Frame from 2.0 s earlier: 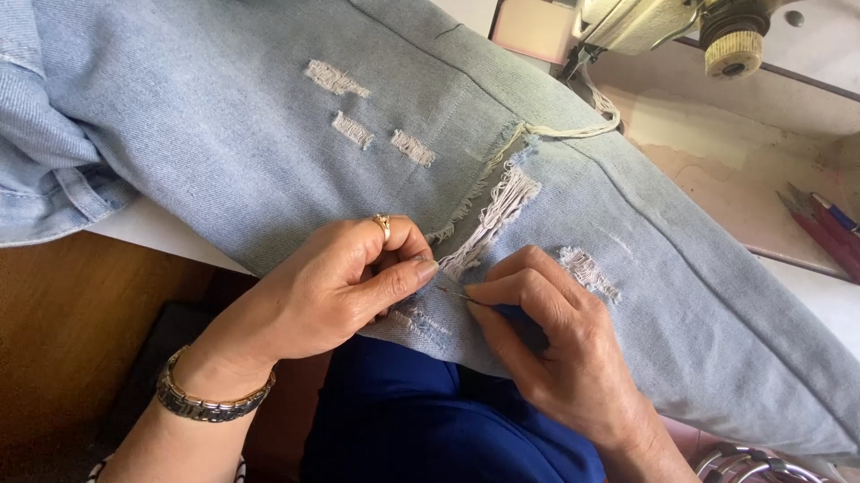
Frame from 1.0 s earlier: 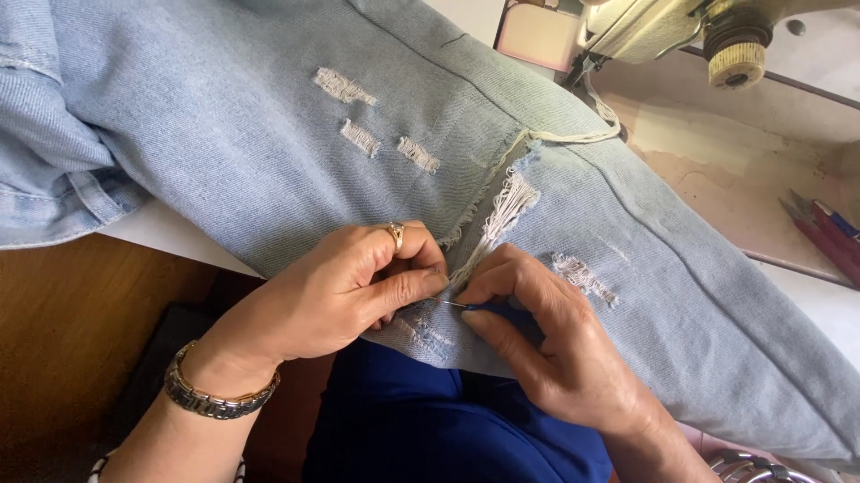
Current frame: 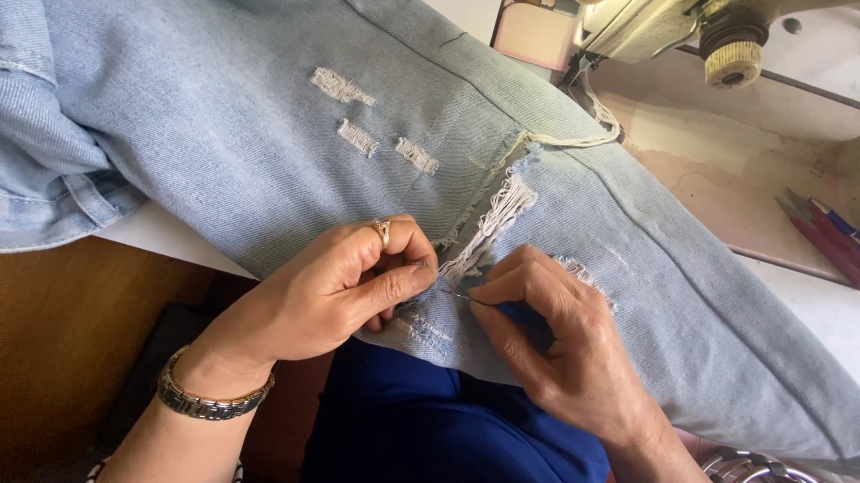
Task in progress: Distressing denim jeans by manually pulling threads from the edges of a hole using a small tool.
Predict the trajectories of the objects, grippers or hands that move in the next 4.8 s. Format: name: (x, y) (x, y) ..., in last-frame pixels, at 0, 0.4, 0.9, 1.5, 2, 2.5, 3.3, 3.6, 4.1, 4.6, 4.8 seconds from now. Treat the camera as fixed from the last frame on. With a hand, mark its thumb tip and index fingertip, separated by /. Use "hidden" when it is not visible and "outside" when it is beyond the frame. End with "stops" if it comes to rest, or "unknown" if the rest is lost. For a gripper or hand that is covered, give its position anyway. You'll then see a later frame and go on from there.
blue-handled seam ripper: (505, 309) (503, 309) (516, 295) (513, 305) (510, 306) (503, 315) (506, 313) (503, 311) (487, 296) (536, 291) (490, 309)
left hand: (432, 273)/(416, 293) (433, 274)/(421, 291) (431, 272)/(420, 290) (430, 273)/(422, 286) (430, 274)/(425, 288) (429, 275)/(425, 288) (430, 277)/(422, 293) (432, 279)/(424, 292) (435, 280)/(420, 297) (434, 278)/(412, 296) (433, 266)/(398, 304)
right hand: (478, 303)/(479, 307) (473, 304)/(473, 304) (490, 296)/(490, 295) (484, 301)/(482, 304) (480, 300)/(479, 300) (474, 311)/(474, 311) (477, 306)/(476, 310) (474, 308)/(472, 304) (439, 293)/(454, 293) (494, 290)/(513, 298) (506, 312)/(489, 310)

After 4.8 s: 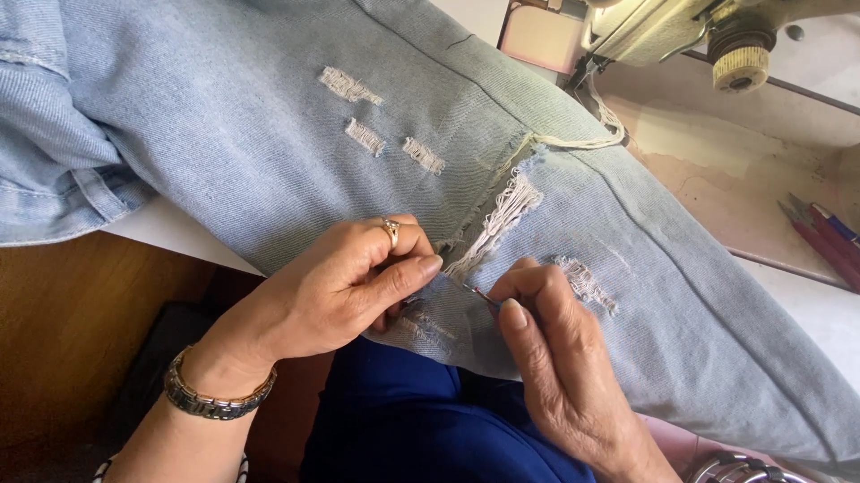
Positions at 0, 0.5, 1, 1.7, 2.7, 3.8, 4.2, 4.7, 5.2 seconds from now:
light blue ripped jeans: (457, 195) (454, 194) (453, 195) (452, 196) (450, 195) (453, 196) (455, 199) (439, 196) (458, 183)
blue-handled seam ripper: (494, 305) (497, 318) (496, 317) (490, 313) (473, 328) (556, 269) (804, 342) (755, 324) (696, 302)
left hand: (439, 261)/(404, 298) (427, 276)/(386, 294) (427, 275)/(392, 296) (424, 272)/(382, 291) (427, 274)/(399, 298) (428, 272)/(393, 294) (418, 261)/(404, 285) (411, 219)/(398, 130) (499, 262)/(479, 163)
right hand: (511, 307)/(493, 306) (475, 315)/(470, 322) (478, 315)/(470, 317) (465, 315)/(465, 312) (461, 337)/(458, 329) (510, 257)/(532, 267) (724, 318)/(764, 281) outside/(850, 291) (657, 293)/(636, 264)

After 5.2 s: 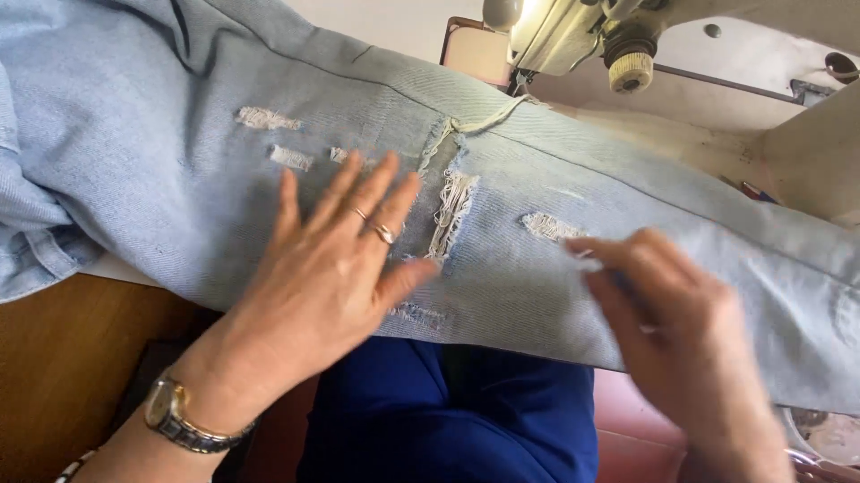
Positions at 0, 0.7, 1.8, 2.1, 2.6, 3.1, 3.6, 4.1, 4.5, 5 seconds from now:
light blue ripped jeans: (392, 195) (394, 196) (399, 200) (398, 200) (403, 199) (413, 186) stops
blue-handled seam ripper: (621, 283) (549, 327) (530, 300) (541, 265) (529, 250) (538, 253) (533, 259) (532, 260) (533, 259) (525, 260)
left hand: (437, 264)/(416, 175) (433, 257)/(413, 275) (408, 265)/(412, 260) (418, 340)/(369, 357) (378, 329)/(408, 301) (456, 251)/(395, 184) (445, 251)/(386, 186) (448, 254)/(400, 192) stops
right hand: (587, 278)/(567, 254) (523, 315)/(499, 287) (517, 303)/(483, 278) (518, 271)/(512, 267) (511, 253)/(491, 255) (517, 257)/(496, 253) (509, 265)/(512, 271) stops

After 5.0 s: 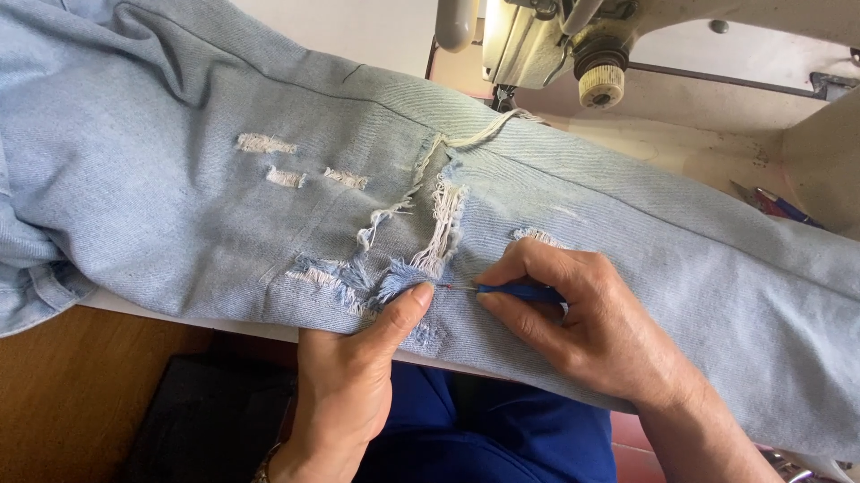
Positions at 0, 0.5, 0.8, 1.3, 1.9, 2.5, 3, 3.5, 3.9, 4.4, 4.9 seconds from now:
blue-handled seam ripper: (508, 290) (498, 289) (478, 292) (508, 309) (507, 311) (504, 311) (495, 317) (510, 325) (509, 324) (505, 322) (499, 324)
left hand: (425, 291)/(373, 220) (430, 293)/(389, 231) (450, 302)/(429, 253) (415, 299)/(391, 249) (414, 297)/(384, 241) (429, 312)/(407, 252) (432, 321)/(420, 270) (420, 312)/(408, 269) (422, 326)/(417, 291) (414, 324)/(418, 301) (427, 320)/(423, 273)
right hand: (487, 299)/(488, 301) (478, 299)/(473, 298) (467, 303)/(460, 288) (486, 316)/(490, 318) (485, 316)/(492, 322) (484, 318)/(488, 320) (480, 328)/(474, 321) (483, 329)/(493, 335) (483, 328)/(491, 330) (479, 328)/(486, 331) (477, 329)/(477, 330)

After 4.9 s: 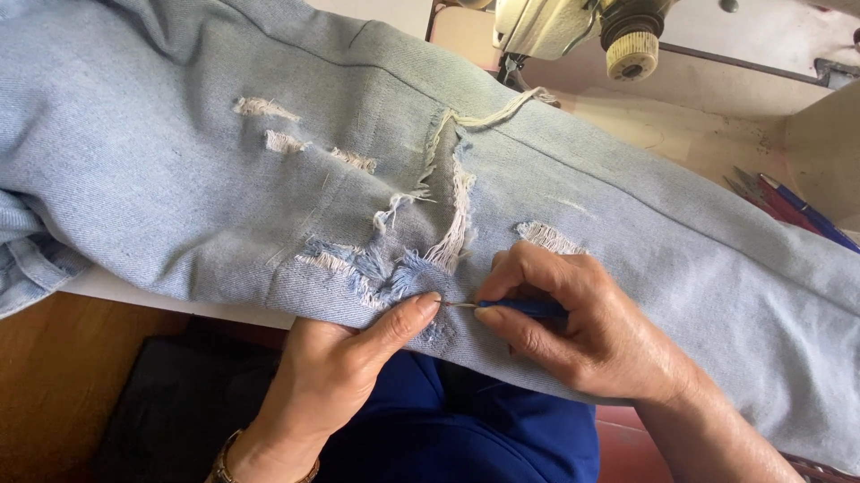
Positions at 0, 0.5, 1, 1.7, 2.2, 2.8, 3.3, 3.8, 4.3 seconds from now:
left hand: (434, 302)/(428, 252) (428, 301)/(432, 271) (428, 306)/(424, 275) (427, 298)/(427, 259) (430, 296)/(426, 256) (440, 311)/(452, 285) (431, 305)/(432, 278) (430, 305)/(430, 262) (431, 305)/(430, 266)
right hand: (487, 312)/(485, 313) (489, 322)/(497, 324) (493, 312)/(505, 321) (491, 313)/(501, 319) (491, 313)/(499, 319) (482, 329)/(482, 322) (498, 319)/(509, 328) (491, 317)/(506, 326) (491, 317)/(503, 322)

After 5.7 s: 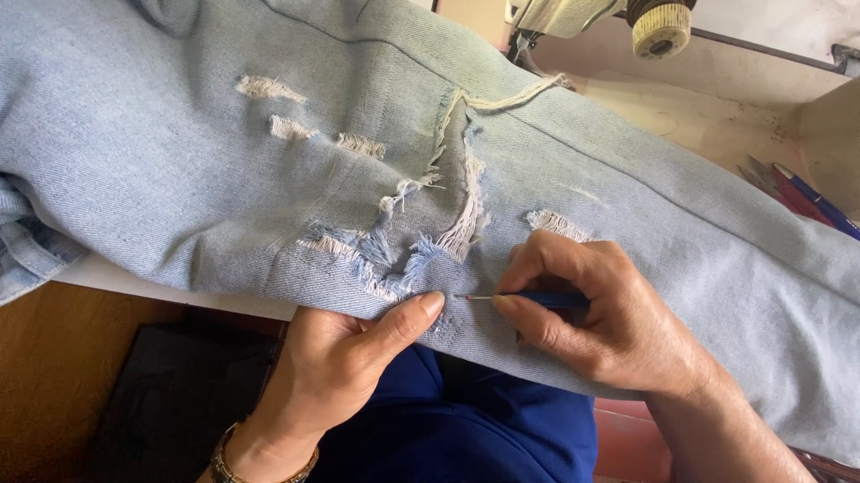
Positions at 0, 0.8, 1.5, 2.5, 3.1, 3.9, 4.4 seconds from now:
blue-handled seam ripper: (528, 298) (536, 282) (583, 276) (539, 305) stops
left hand: (436, 299)/(441, 262) (438, 301)/(437, 238) (440, 296)/(437, 239) (450, 282)/(415, 222) (446, 282)/(421, 219) (448, 284)/(422, 223) (449, 283)/(426, 226)
right hand: (502, 301)/(511, 309) (519, 294)/(511, 281) (533, 271)/(540, 281) (509, 296)/(504, 300) stops

